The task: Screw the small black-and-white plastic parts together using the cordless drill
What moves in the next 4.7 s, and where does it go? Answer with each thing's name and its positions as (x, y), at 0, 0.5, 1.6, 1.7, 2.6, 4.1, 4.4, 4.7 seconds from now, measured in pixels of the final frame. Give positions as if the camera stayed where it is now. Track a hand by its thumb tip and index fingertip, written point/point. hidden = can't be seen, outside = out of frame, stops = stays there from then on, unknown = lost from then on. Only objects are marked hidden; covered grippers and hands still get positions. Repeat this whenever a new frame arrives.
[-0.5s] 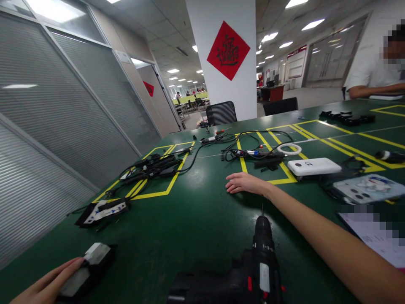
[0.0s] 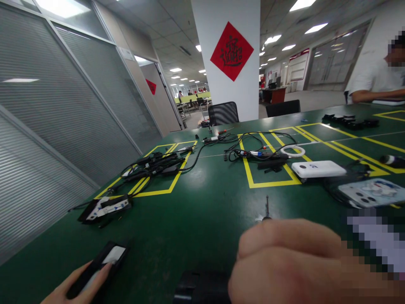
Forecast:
black-and-white plastic part: hidden (119, 253) (235, 181) (234, 182) (235, 179) (233, 178) stops
black and red cordless drill: (218, 289) (218, 289) (218, 289) (218, 289) (136, 246) (188, 229) stops

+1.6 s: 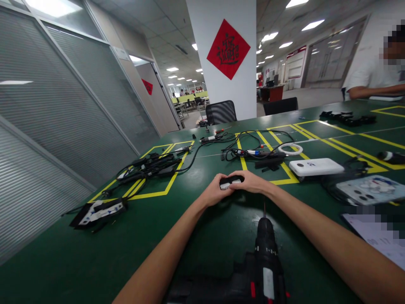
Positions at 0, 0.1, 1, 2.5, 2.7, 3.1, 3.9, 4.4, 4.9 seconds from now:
black and red cordless drill: (258, 276) (258, 276) (135, 254) (184, 232) stops
left hand: (234, 189)/(230, 178) (232, 190)/(226, 174) (154, 285)/(169, 240) (199, 242)/(209, 232) (199, 240)/(209, 231) stops
right hand: (233, 188)/(228, 180) (233, 188)/(228, 180) (232, 184)/(228, 172) stops

